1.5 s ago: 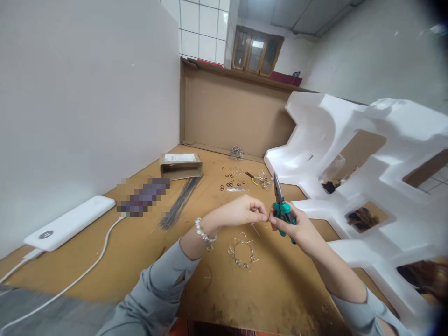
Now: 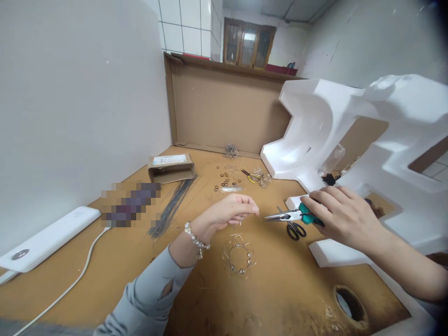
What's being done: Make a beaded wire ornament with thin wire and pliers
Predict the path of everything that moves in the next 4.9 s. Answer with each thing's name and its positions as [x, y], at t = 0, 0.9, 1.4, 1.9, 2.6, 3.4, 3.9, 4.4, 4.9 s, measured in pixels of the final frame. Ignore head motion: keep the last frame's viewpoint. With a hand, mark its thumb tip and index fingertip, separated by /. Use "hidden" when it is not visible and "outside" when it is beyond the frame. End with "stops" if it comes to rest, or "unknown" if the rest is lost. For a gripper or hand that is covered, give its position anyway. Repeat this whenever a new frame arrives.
green-handled needle-nose pliers: [299, 215] [294, 216] [302, 223] [309, 211] [292, 220] [293, 220] [287, 234] [271, 239] [288, 260]
short piece of thin silver wire: [258, 215] [259, 214] [259, 209] [256, 206] [260, 206] [262, 203] [255, 199] [261, 211] [249, 233]
left hand: [261, 211]/[254, 215] [262, 211]/[256, 215] [262, 211]/[254, 218] [258, 206]/[245, 214] [262, 206]/[249, 216] [262, 206]/[249, 217] [254, 201]/[246, 211] [260, 214]/[250, 224] [249, 235]/[241, 241]
right hand: [315, 208]/[303, 202] [310, 210]/[297, 206] [321, 229]/[312, 230] [321, 214]/[310, 201] [308, 211]/[297, 206] [311, 220]/[299, 215] [291, 244]/[291, 238] [272, 244]/[274, 233] [252, 235]/[250, 239]

